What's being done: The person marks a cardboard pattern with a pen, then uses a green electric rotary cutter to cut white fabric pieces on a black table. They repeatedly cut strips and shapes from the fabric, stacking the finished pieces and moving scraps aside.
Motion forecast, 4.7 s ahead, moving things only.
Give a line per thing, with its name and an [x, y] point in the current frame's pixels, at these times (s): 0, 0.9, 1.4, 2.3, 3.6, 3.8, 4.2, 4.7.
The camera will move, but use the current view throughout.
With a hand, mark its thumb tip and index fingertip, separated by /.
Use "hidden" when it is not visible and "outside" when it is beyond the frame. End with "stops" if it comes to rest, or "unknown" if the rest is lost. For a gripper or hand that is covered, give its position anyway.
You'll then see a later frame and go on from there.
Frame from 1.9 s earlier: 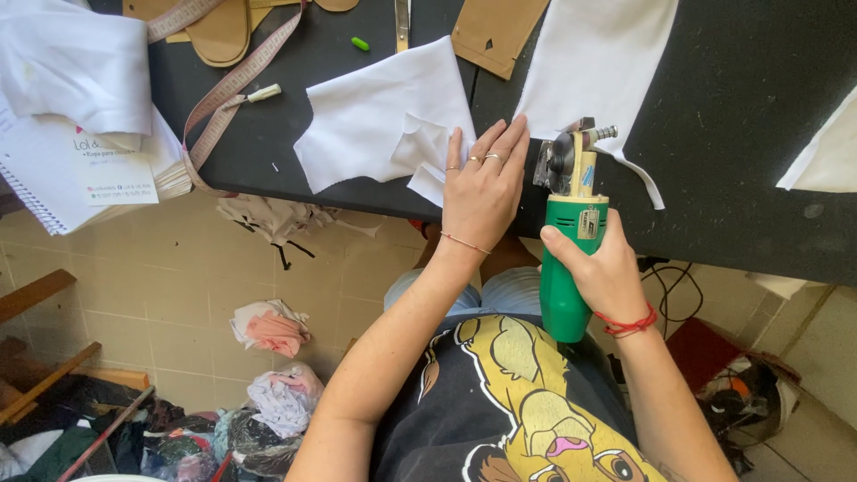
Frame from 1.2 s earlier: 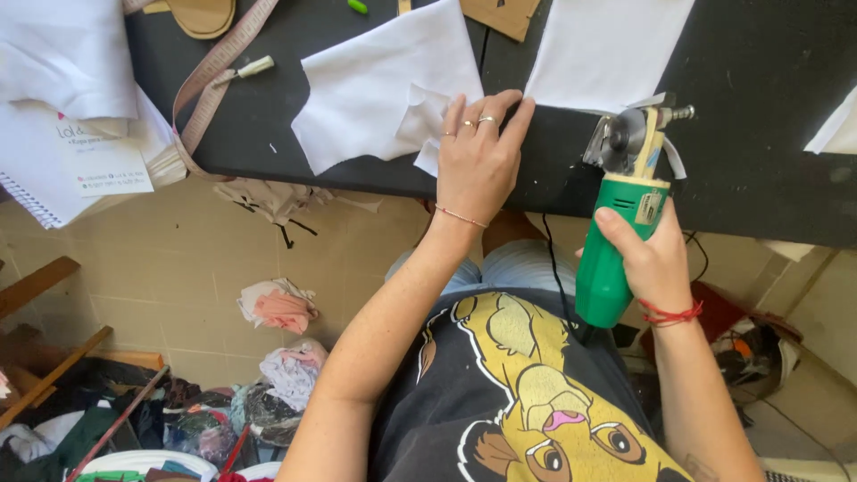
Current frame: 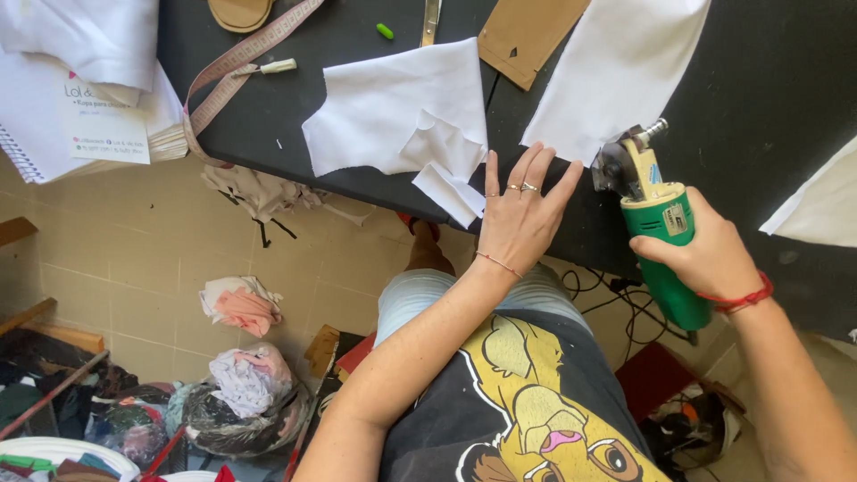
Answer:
green electric rotary cutter: [656, 228] [670, 150] [633, 133] [650, 263] [619, 190] [630, 190] [694, 160] [689, 127]
long white fabric piece: [623, 74] [617, 77] [629, 50] [658, 28] [637, 22] [638, 21] [642, 2] [640, 12]
small white fabric strip: hidden hidden [553, 146] [512, 158] hidden hidden hidden hidden
left hand: [557, 189]/[577, 167] [554, 199]/[577, 170] [552, 201]/[576, 169] [509, 195]/[501, 167] [554, 147]/[580, 126] [553, 148]/[580, 125] [529, 175]/[574, 129] [535, 181]/[573, 134]
right hand: [638, 245]/[659, 210] [671, 195]/[669, 137] [634, 177]/[636, 116] [619, 284]/[645, 244] [556, 176]/[597, 183] [567, 179]/[607, 182] [684, 198]/[692, 153] [686, 174]/[688, 125]

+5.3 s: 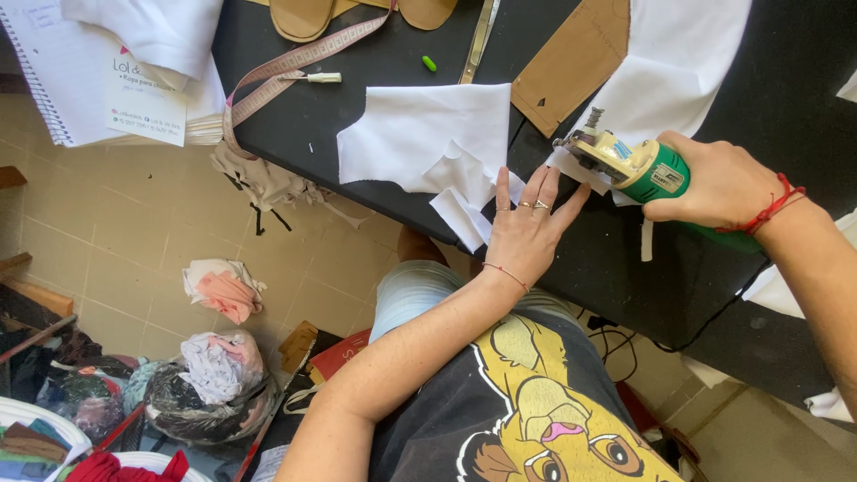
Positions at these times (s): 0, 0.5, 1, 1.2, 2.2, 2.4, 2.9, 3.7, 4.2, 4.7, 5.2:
green electric rotary cutter: [652, 171] [682, 205] [747, 295] [745, 270] [737, 267] stops
long white fabric piece: [676, 74] [676, 52] [655, 114] stops
folded white fabric stack with yellow mark: hidden hidden hidden hidden outside outside outside [610, 13] stops
folded white fabric stack: hidden hidden hidden hidden outside outside outside outside [389, 61] stops
small white fabric strip: hidden hidden hidden hidden [531, 194] [531, 194] [531, 194] [522, 176] [525, 186] [527, 195] [527, 195]
small white fabric strip: [576, 170] [572, 166] [588, 178] [582, 176] [556, 170] stops
small white fabric rectangle: [458, 171] [458, 171] [458, 171] [458, 171] [458, 171] [458, 171] [458, 171] [458, 171] [519, 172] [566, 256] [549, 245]
left hand: [549, 222]/[588, 185] [546, 218]/[590, 183] [565, 161]/[550, 148] [548, 171]/[543, 167] outside outside outside outside [335, 159]/[371, 155] [522, 184]/[511, 162] [545, 194]/[545, 190]
right hand: [649, 214]/[655, 165] [672, 253]/[679, 192] [722, 315]/[784, 310] [728, 298]/[792, 294] [603, 167]/[648, 124] [566, 124]/[598, 73] outside [507, 169]/[510, 156] [513, 182]/[523, 146] [584, 259]/[587, 247] [551, 205]/[559, 200]

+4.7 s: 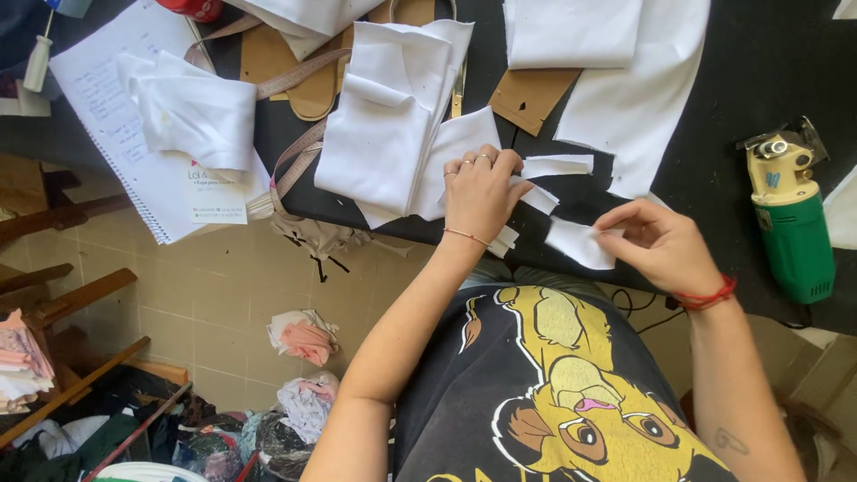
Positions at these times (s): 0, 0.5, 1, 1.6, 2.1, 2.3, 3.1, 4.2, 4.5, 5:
folded white fabric stack: [388, 118] [388, 118] [388, 118] [388, 118] [369, 127] [364, 117] [394, 118] [352, 107] [368, 111] [327, 2]
small white fabric rectangle: [580, 242] [564, 236] [591, 235] [552, 228] [351, 104] [371, 85] [507, 146] hidden hidden hidden
left hand: [528, 186]/[513, 170] [551, 190]/[549, 187] [567, 237]/[563, 232] [465, 157]/[458, 160] [349, 48]/[366, 16] [335, 27]/[354, 21] [390, 77]/[380, 20] [312, 170]/[315, 150] [329, 192]/[346, 163] [259, 35]/[254, 19]
right hand: [599, 241]/[599, 230] [558, 199]/[563, 193] [610, 227]/[606, 222] [585, 237]/[584, 234] [353, 111]/[339, 105] [388, 74]/[386, 59] [526, 150]/[531, 139] [398, 168]/[410, 140] [422, 158]/[411, 139] [384, 41]/outside

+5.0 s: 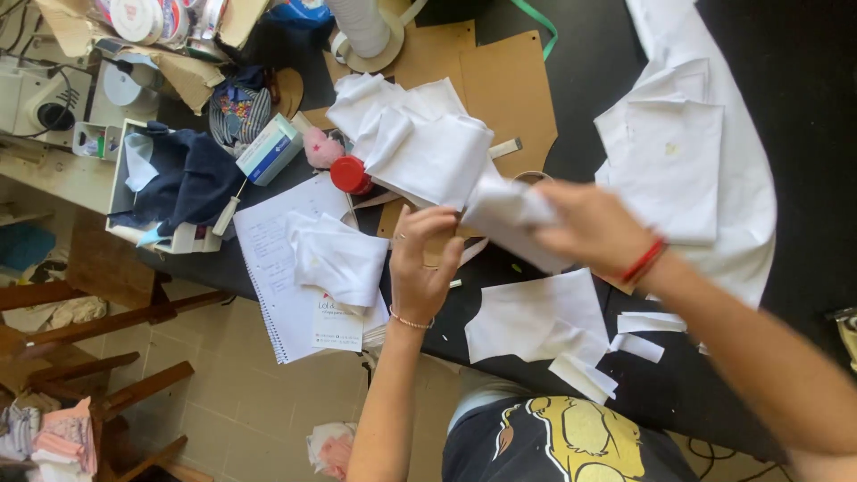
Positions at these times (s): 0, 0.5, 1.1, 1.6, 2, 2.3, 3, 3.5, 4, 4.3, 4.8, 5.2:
folded white fabric stack: [516, 221] [543, 137] [571, 50] stops
folded white fabric bundle: [428, 154] [437, 148] [428, 151] [434, 144] [410, 179] [426, 268] [446, 272] stops
small white fabric strip: [637, 347] [637, 347] [637, 347] [637, 347] [637, 347] [637, 347] [637, 347] [633, 340] [659, 353] [661, 350] [612, 332] [581, 338]
left hand: [458, 236]/[458, 227] [432, 162]/[394, 129] [470, 185]/[457, 143] [453, 176]/[456, 140] [406, 236]/[406, 196] [469, 241]/[466, 211] [478, 196]/[479, 145] [592, 375]/[600, 351] [610, 388]/[604, 378] [591, 387]/[597, 379] [540, 317]/[542, 312] [549, 304]/[547, 303]
right hand: [535, 234]/[530, 197] [586, 42]/[605, 21] [673, 302]/[671, 286] [625, 337]/[616, 311] [624, 330]/[615, 304] [621, 329]/[612, 306] [719, 311]/[717, 305] [654, 355]/[662, 350] [685, 364]/[688, 345] [683, 356]/[687, 341] [638, 349]/[636, 349] [604, 351]/[604, 340]

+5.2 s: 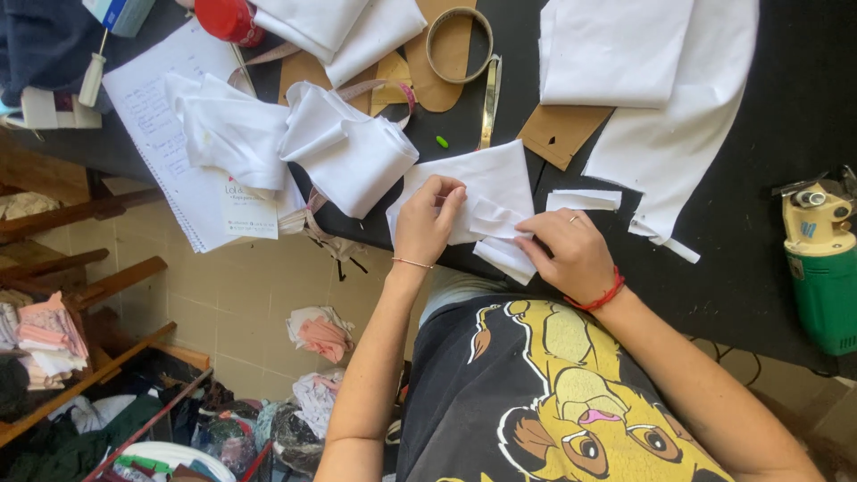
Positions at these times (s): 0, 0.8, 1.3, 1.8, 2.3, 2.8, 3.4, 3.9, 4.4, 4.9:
folded white fabric stack with yellow mark: [612, 51] [617, 22] [663, 60] outside outside outside hidden hidden hidden hidden
small white fabric strip: [498, 228] outside outside hidden hidden hidden hidden hidden hidden hidden
small white fabric strip: [584, 199] [584, 199] [584, 199] [584, 199] [584, 199] [584, 199] [606, 237] [563, 251] [535, 245] [528, 242]
small white fabric rectangle: [485, 214] outside outside hidden hidden hidden hidden hidden hidden hidden
left hand: [463, 190]/[463, 189] outside [662, 181]/[668, 151] [662, 67]/outside outside [595, 111]/[588, 108] [589, 243]/[590, 221] [562, 248]/[562, 241] [526, 222]/[541, 214] [666, 277]/[689, 250]
right hand: [518, 240]/[518, 229] outside outside [681, 26]/[680, 41] [720, 54]/[697, 27] [708, 217]/[709, 212] [608, 253]/[626, 202] [578, 255]/[578, 236] [715, 265]/[715, 255] [788, 279]/outside

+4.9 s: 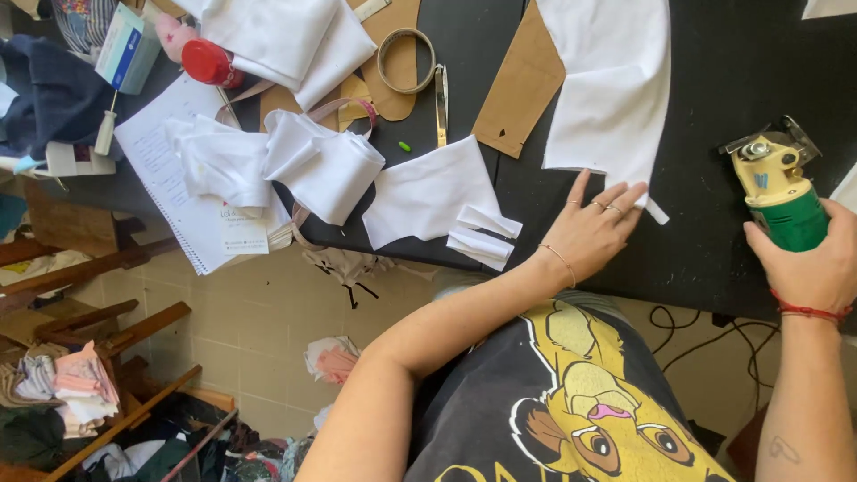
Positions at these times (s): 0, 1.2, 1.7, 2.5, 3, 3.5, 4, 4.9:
green electric rotary cutter: [785, 208] [714, 296] [709, 266] [759, 182] [712, 179] [641, 201] [814, 190] [727, 266]
long white fabric piece: [612, 87] [635, 137] [634, 136] [644, 123] [642, 104] [639, 96] [633, 73] [633, 73]
left hand: [627, 238]/[644, 208] [620, 241]/[635, 230] [614, 239]/[632, 229] [606, 260]/[631, 242] [609, 264]/[631, 241] [615, 263]/[628, 250] [529, 271]/[544, 267] [342, 179]/[307, 146]
right hand: [754, 227]/[818, 204] [687, 309]/[718, 283] [684, 280]/[712, 253] [788, 217]/[762, 168] [749, 209]/[717, 160] [682, 221]/[654, 177] [774, 209]/[847, 172] [489, 223]/[485, 208]

